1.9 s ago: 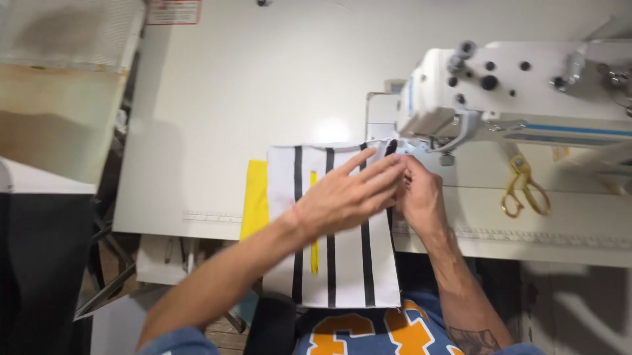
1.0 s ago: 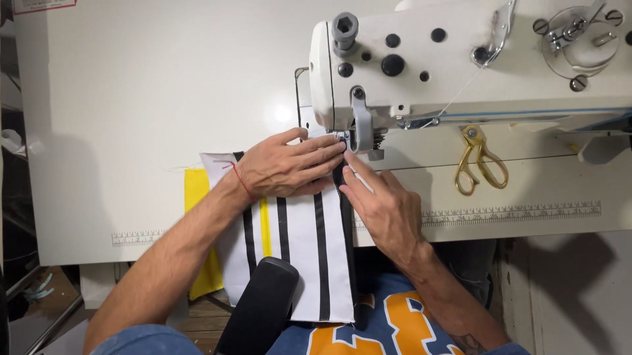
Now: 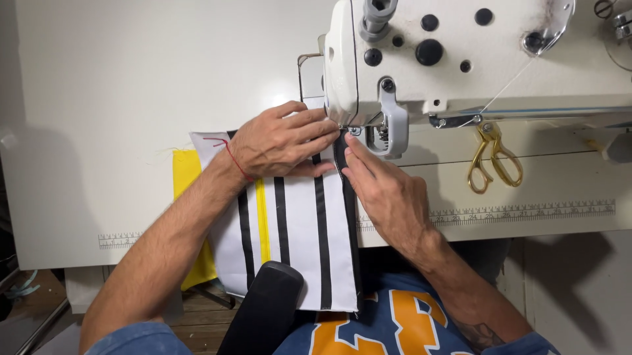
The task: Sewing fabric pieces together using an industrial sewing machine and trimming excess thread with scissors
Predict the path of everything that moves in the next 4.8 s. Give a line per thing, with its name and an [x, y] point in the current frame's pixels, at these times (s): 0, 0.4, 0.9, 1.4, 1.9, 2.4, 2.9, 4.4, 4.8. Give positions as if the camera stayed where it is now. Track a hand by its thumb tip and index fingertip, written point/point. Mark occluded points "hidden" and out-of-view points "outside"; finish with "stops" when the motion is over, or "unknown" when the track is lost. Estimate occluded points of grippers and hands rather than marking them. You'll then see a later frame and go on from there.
white black-striped fabric pouch with yellow zipper and lining: [274, 219] [270, 224] [269, 237] [272, 236] [270, 239] [272, 241] [271, 241] [277, 213] [274, 206]
left hand: [335, 166]/[335, 137] [334, 168]/[331, 146] [339, 122]/[319, 131] [315, 103]/[315, 87] [344, 140]/[336, 139] [338, 122]/[332, 116] [326, 118]/[319, 115] [330, 132]/[334, 127] [328, 128]/[330, 126]
right hand: [346, 166]/[349, 154] [340, 177]/[343, 165] [343, 189]/[346, 178] [345, 188]/[349, 182] [344, 193]/[347, 182] [345, 194]/[348, 182] [343, 194]/[346, 183] [347, 162]/[349, 150] [346, 157]/[349, 145]

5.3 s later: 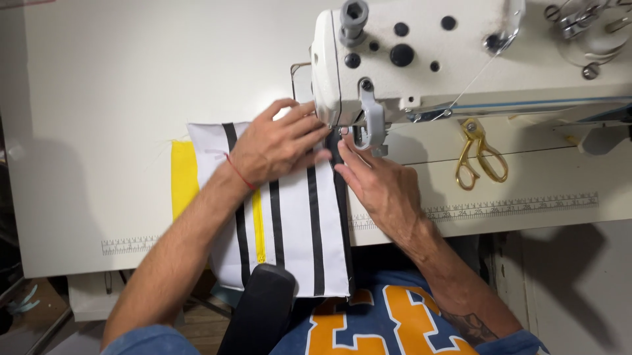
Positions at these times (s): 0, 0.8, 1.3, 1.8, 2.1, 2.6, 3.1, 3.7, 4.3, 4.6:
white black-striped fabric pouch with yellow zipper and lining: [271, 207] [269, 207] [272, 213] [272, 211] [271, 214] [273, 206] [271, 197] [270, 192] stops
left hand: [332, 150]/[328, 131] [330, 185]/[342, 152] [336, 190]/[342, 163] [339, 193]/[341, 161] [338, 198]/[340, 167] [339, 193]/[346, 155] [338, 182]/[342, 143] [334, 177]/[341, 158] [331, 181]/[345, 161] [333, 189]/[343, 158]
right hand: [337, 164]/[340, 147] [339, 185]/[336, 174] [530, 173]/[583, 150] [535, 167]/[555, 148] [530, 165]/[586, 145] [404, 189]/[409, 174] [347, 188]/[342, 164] [347, 181]/[342, 166] [349, 185]/[341, 171] [350, 186]/[343, 172]

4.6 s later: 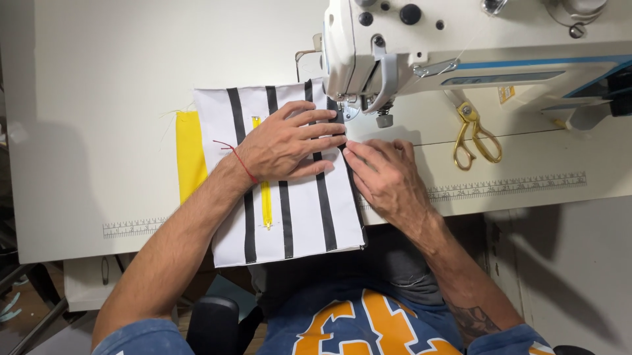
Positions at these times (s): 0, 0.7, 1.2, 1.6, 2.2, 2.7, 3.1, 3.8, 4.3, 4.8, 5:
white black-striped fabric pouch with yellow zipper and lining: [275, 170] [271, 148] [271, 142] [270, 135] [265, 127] [265, 125] [265, 125] [268, 133] [261, 126] [263, 130] [263, 131]
left hand: [336, 170]/[345, 142] [332, 162]/[342, 119] [335, 159]/[342, 136] [328, 160]/[338, 157] [325, 162]/[329, 160] [314, 157]/[318, 151] [289, 155]/[258, 109] [235, 140]/[214, 151] [299, 156]/[312, 142] [326, 152]/[337, 147] [329, 152]/[334, 148]
right hand: [352, 169]/[346, 156] [356, 148]/[345, 131] [354, 146]/[346, 128] [352, 176]/[347, 154] [356, 178]/[348, 171] [325, 163]/[321, 148] [333, 160]/[333, 158] [341, 162]/[343, 162] [341, 157]/[332, 156] [341, 158]/[336, 147] [347, 163]/[339, 153]

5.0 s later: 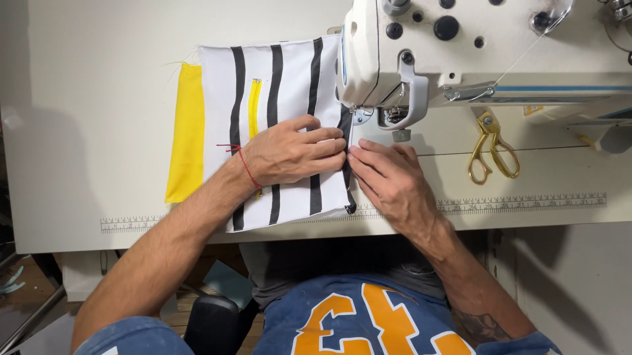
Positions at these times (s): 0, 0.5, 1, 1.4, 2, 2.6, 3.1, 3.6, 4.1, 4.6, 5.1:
left hand: [337, 161]/[343, 156] [341, 162]/[348, 157] [337, 163]/[338, 157] [326, 151]/[329, 152] [320, 153]/[327, 151] [331, 165]/[347, 164] [341, 174]/[349, 171] [343, 168]/[350, 170] [345, 176]/[359, 150] [337, 176]/[358, 156] [331, 175]/[349, 171]
right hand: [355, 170]/[347, 159] [355, 171]/[351, 163] [355, 148]/[345, 139] [352, 149]/[347, 152] [338, 147]/[345, 137] [364, 151]/[371, 140] [378, 156]/[363, 152] [372, 181]/[355, 165] [365, 193]/[353, 173] [371, 192]/[357, 178] [369, 172]/[351, 155]

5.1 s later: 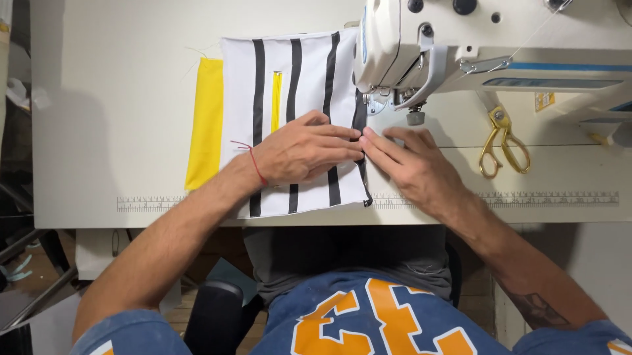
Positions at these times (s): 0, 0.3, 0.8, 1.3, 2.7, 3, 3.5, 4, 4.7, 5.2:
white black-striped fabric pouch with yellow zipper and lining: [286, 122] [286, 122] [289, 121] [290, 119] [287, 91] [290, 90] [286, 77] [286, 69] [284, 74] [283, 78]
left hand: [343, 160]/[360, 158] [351, 130]/[361, 129] [352, 132]/[364, 131] [352, 142]/[369, 124] [352, 108]/[361, 96] [356, 149]/[362, 143] [351, 176]/[358, 154] [319, 138]/[320, 127] [314, 136]/[328, 122] [347, 149]/[355, 139]
right hand: [380, 158]/[363, 142] [380, 162]/[365, 148] [378, 167]/[368, 150] [377, 164]/[367, 145] [376, 145]/[371, 113] [380, 140]/[372, 126] [361, 167]/[360, 150] [341, 145]/[333, 132] [357, 133]/[358, 128] [353, 140]/[350, 137]

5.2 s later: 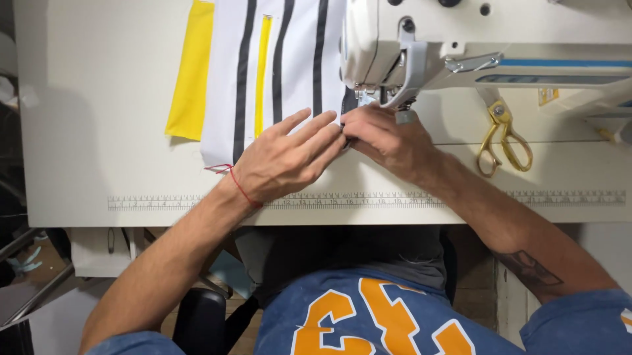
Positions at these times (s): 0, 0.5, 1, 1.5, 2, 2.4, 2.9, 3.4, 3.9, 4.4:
white black-striped fabric pouch with yellow zipper and lining: [270, 75] [274, 77] [274, 76] [274, 81] [274, 82] [274, 74] [274, 59] [274, 46] [275, 35] [276, 33]
left hand: [337, 150]/[345, 139] [355, 162]/[354, 158] [340, 204]/[352, 139] [340, 210]/[363, 130] [336, 212]/[366, 132] [342, 201]/[365, 127] [351, 181]/[358, 118] [351, 146]/[355, 123] [350, 129]/[352, 117] [349, 126]/[350, 115]
right hand: [346, 138]/[342, 136] [354, 154]/[356, 156] [359, 159]/[356, 154] [358, 164]/[358, 158] [364, 175]/[356, 160] [367, 167]/[358, 153] [370, 150]/[359, 136] [380, 141]/[367, 124] [381, 135]/[371, 111] [379, 138]/[361, 119]

